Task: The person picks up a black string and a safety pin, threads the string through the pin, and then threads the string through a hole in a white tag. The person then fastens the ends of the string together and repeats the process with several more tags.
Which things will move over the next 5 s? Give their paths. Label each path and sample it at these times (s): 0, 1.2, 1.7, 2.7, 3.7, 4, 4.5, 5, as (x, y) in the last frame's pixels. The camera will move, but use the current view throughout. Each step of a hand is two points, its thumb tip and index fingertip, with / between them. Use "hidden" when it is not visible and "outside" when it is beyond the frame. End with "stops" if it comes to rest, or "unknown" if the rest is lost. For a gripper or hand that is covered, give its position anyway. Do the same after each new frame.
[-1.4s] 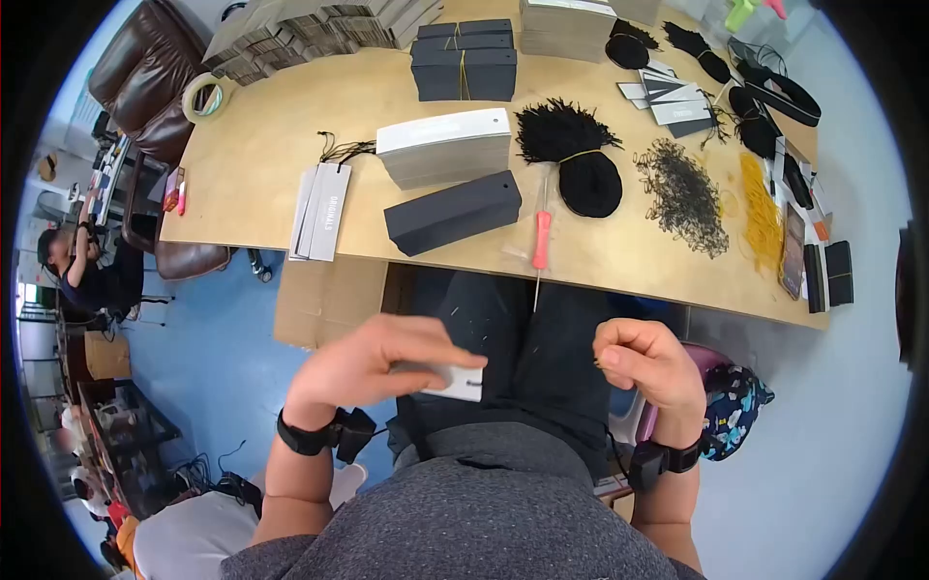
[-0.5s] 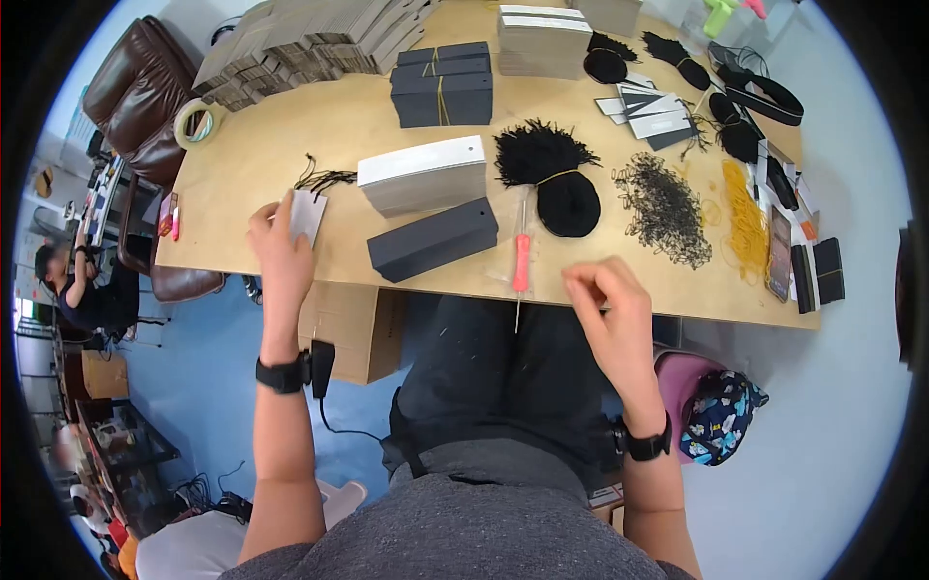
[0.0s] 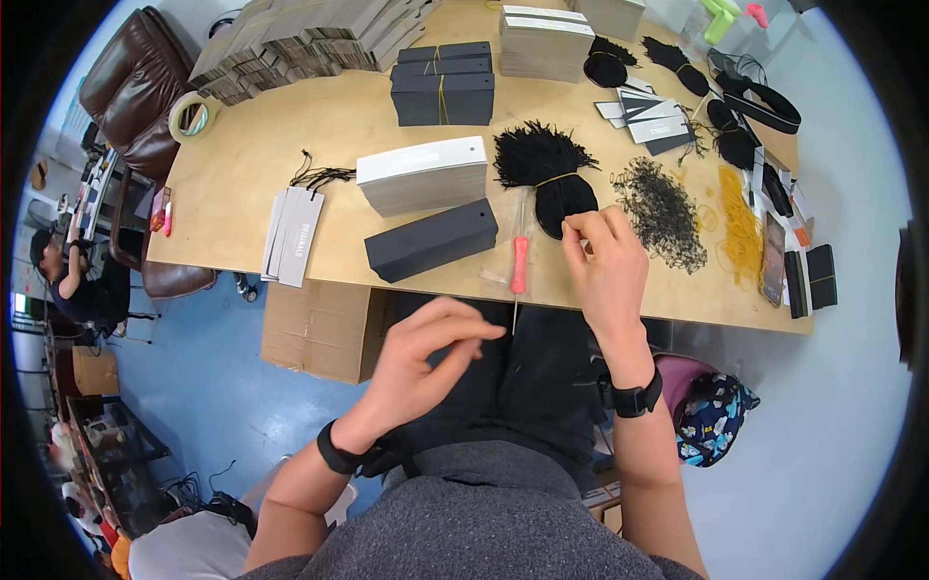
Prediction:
small safety pin: hidden hidden hidden hidden (615, 244) (607, 246) (542, 305) (527, 301)
left hand: (469, 342)/(495, 328) (527, 307)/(541, 313) (527, 333)/(541, 328) (521, 335)/(529, 332) (512, 319)/(516, 316) (513, 315)/(517, 313) (513, 309)/(519, 305) (511, 308)/(517, 301)
right hand: (571, 232)/(576, 231) (512, 396)/(519, 376) (542, 339)/(540, 322) (543, 344)/(544, 329) (618, 251)/(625, 251) (613, 252)/(621, 254) (553, 296)/(542, 313) (538, 301)/(526, 323)

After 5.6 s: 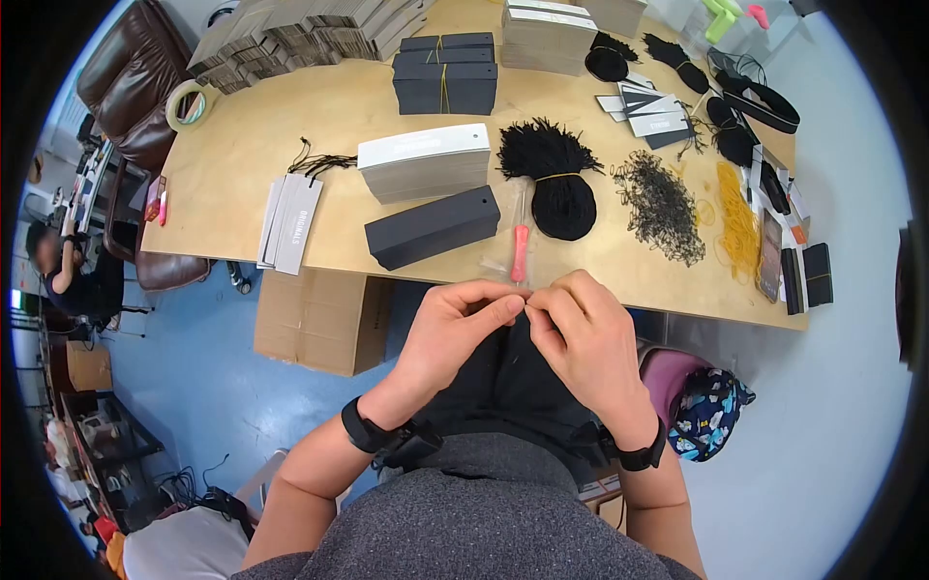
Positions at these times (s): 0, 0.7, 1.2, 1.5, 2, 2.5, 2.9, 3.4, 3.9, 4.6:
white hang tag: hidden hidden hidden hidden hidden hidden hidden (429, 145) (435, 139) (444, 211)
black string: (524, 303) (522, 307) (522, 317) (516, 325) (519, 310) (521, 308) (529, 306) (522, 326) (529, 334) (526, 358)
small safety pin: hidden hidden (521, 313) (522, 306) (525, 296) (525, 303) (549, 305) hidden hidden hidden
left hand: (515, 301)/(524, 293) (514, 313)/(521, 293) (510, 316)/(518, 312) (510, 317)/(519, 317) (508, 316)/(506, 305) (509, 311)/(519, 302) (503, 312)/(520, 304) (499, 316)/(510, 289) (439, 137)/(444, 102) (450, 221)/(446, 192)
right hand: (536, 310)/(543, 301) (528, 315)/(537, 309) (544, 315)/(545, 299) (533, 334)/(533, 315) (537, 312)/(541, 301) (533, 314)/(543, 310) (554, 316)/(564, 307) (554, 319)/(555, 273) (535, 326)/(537, 320) (532, 354)/(536, 348)

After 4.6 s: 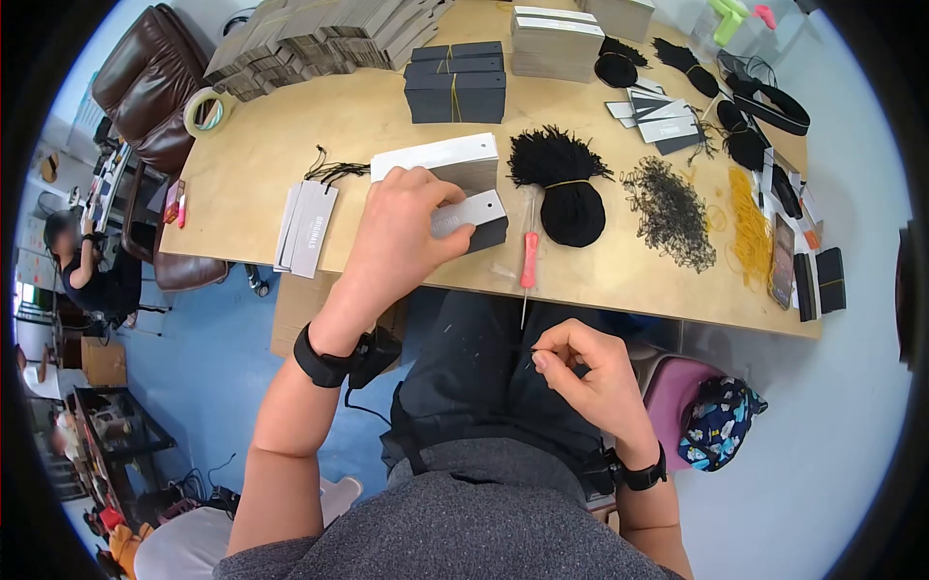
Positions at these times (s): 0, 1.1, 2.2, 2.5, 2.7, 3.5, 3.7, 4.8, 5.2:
white hang tag: (453, 217) (472, 265) (495, 316) (499, 315) (490, 342) (475, 353) (468, 353) (459, 370) (287, 193)
black string: (531, 362) (556, 365) (533, 357) (531, 353) (527, 353) (528, 342) (524, 352) (535, 349) (310, 148)
left hand: (459, 228)/(455, 199) (467, 281)/(469, 242) (502, 325)/(507, 299) (508, 326)/(513, 304) (498, 344)/(508, 329) (485, 359)/(497, 342) (486, 351)/(499, 333) (461, 375)/(490, 341) (288, 183)/(287, 128)
right hand: (537, 358)/(541, 352) (562, 355)/(565, 349) (542, 346)/(541, 353) (541, 333)/(539, 343) (533, 351)/(529, 361) (563, 329)/(545, 345) (545, 348)/(543, 383) (607, 330)/(605, 346) (580, 343)/(545, 327)

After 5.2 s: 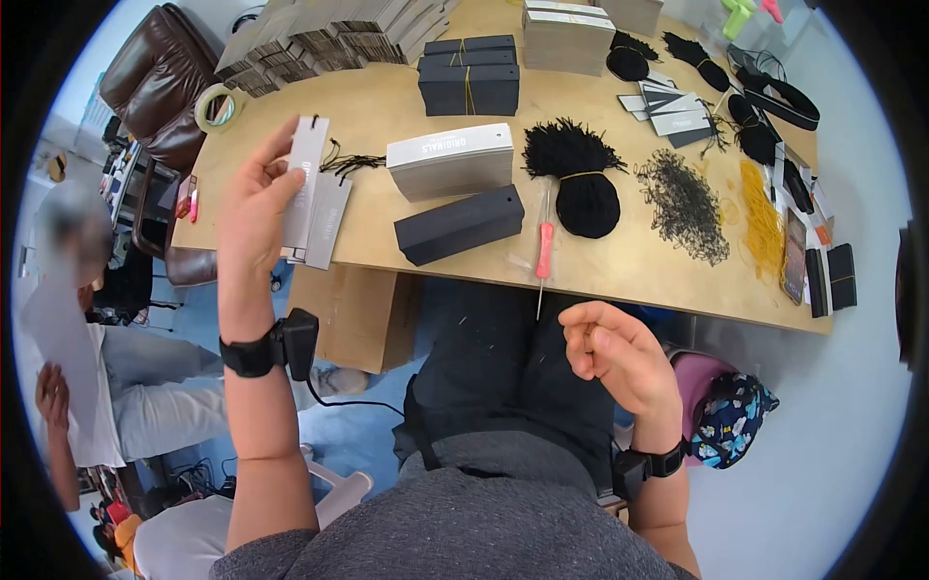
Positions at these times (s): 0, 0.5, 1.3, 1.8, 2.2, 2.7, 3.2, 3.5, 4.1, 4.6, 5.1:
white hang tag: (302, 183) (308, 209) (314, 219) stops
black string: hidden hidden hidden (578, 257) (558, 284) (575, 292) (578, 298) (576, 300) (586, 313) (567, 305) (557, 308)
left hand: (303, 173)/(302, 119) (314, 219)/(312, 182) (532, 321)/(557, 297) (557, 258)/(589, 269) (558, 267)/(578, 271) (562, 303)/(581, 314) (556, 305)/(573, 309) (551, 307)/(566, 309) (580, 328)/(594, 296) (562, 316)/(562, 308) (549, 312)/(552, 307)
right hand: (597, 332)/(562, 317) (535, 269)/(538, 217) (590, 229)/(591, 226) (580, 296)/(586, 289) (530, 398)/(534, 390) (579, 308)/(581, 295) (599, 299)/(601, 299) (599, 300)/(601, 298) (595, 314)/(602, 310) (655, 252)/(654, 245) (661, 239)/(661, 230)

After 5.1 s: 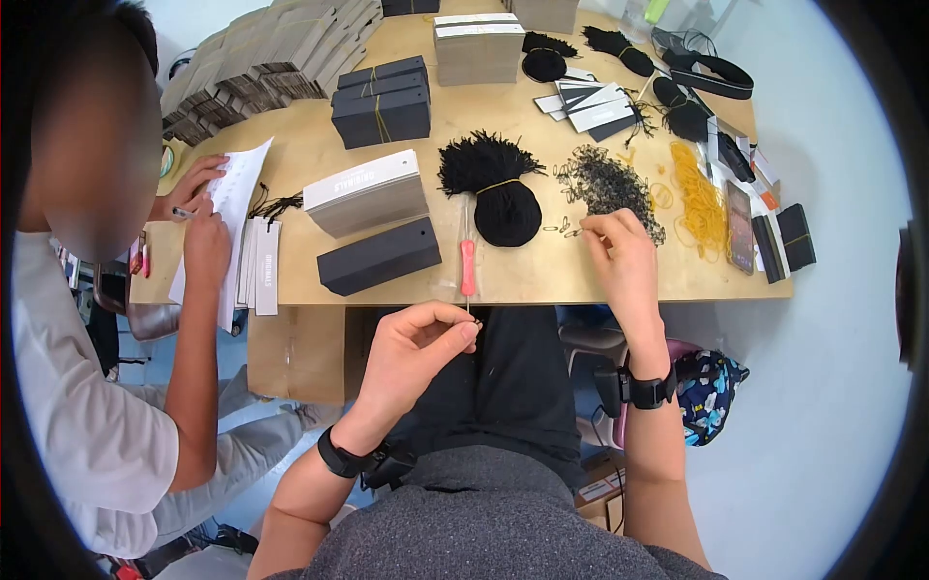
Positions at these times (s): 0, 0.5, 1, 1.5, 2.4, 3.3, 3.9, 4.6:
black string: (478, 325) (476, 321) (477, 323) (480, 333) (475, 336) (472, 337) (465, 337) (463, 343)
small safety pin: (581, 229) (556, 227) (494, 324) (485, 335) (477, 336) (473, 337) (471, 338) (475, 332)
left hand: (470, 330)/(473, 325) (467, 329)/(472, 323) (470, 328)/(477, 326) (473, 335)/(478, 332) (470, 340)/(473, 337) (461, 347)/(462, 329) (452, 336)/(462, 335) (455, 346)/(462, 339)
right hand: (585, 237)/(585, 229) (563, 228)/(566, 225) (502, 315)/(492, 331) (490, 323)/(487, 341) (490, 343)/(489, 323) (478, 346)/(491, 339) (479, 352)/(476, 335) (470, 346)/(469, 337)

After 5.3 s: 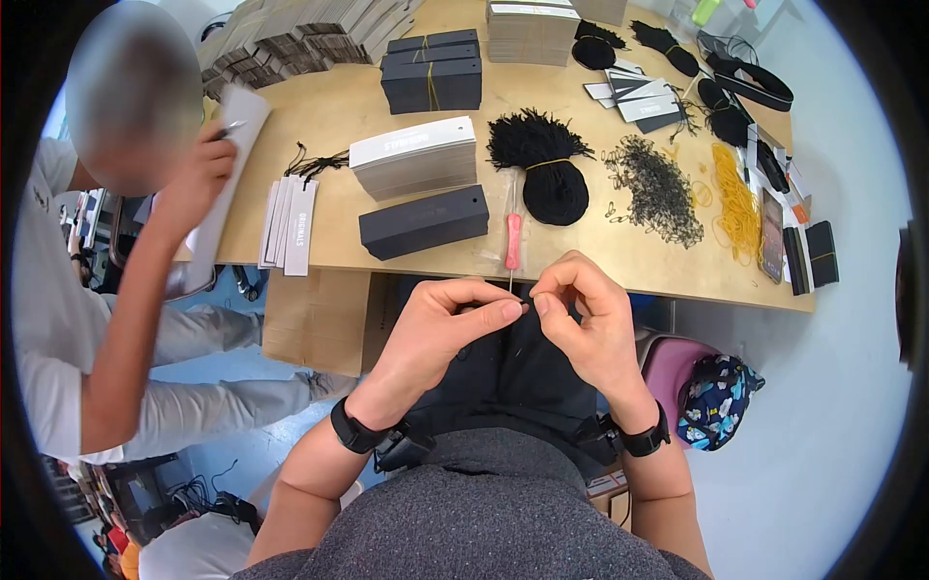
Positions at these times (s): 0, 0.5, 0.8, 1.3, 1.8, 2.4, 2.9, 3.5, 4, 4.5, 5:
black string: (524, 304) (518, 300) (513, 296) (508, 303) (485, 317) (488, 313) (482, 322) (506, 313) (498, 325) (492, 310) (503, 309)
small safety pin: (530, 299) (524, 295) (536, 280) (520, 298) (526, 293) (524, 302) (518, 305) (510, 307) (508, 306) (506, 306) (516, 304)
left hand: (510, 308)/(518, 299) (508, 305)/(510, 298) (504, 298)/(507, 296) (490, 297)/(497, 280) (476, 321)/(479, 321) (474, 319)/(481, 311) (481, 302)/(493, 293) (496, 317)/(499, 309) (491, 318)/(496, 313) (481, 314)/(483, 307) (500, 313)/(506, 304)
right hand: (537, 301)/(540, 295) (533, 298)/(533, 288) (545, 293)/(545, 276) (530, 306)/(538, 293) (540, 298)/(548, 290) (538, 309)/(547, 301) (516, 316)/(523, 309) (519, 316)/(519, 296) (516, 322)/(510, 302) (517, 314)/(524, 302) (530, 310)/(537, 300)

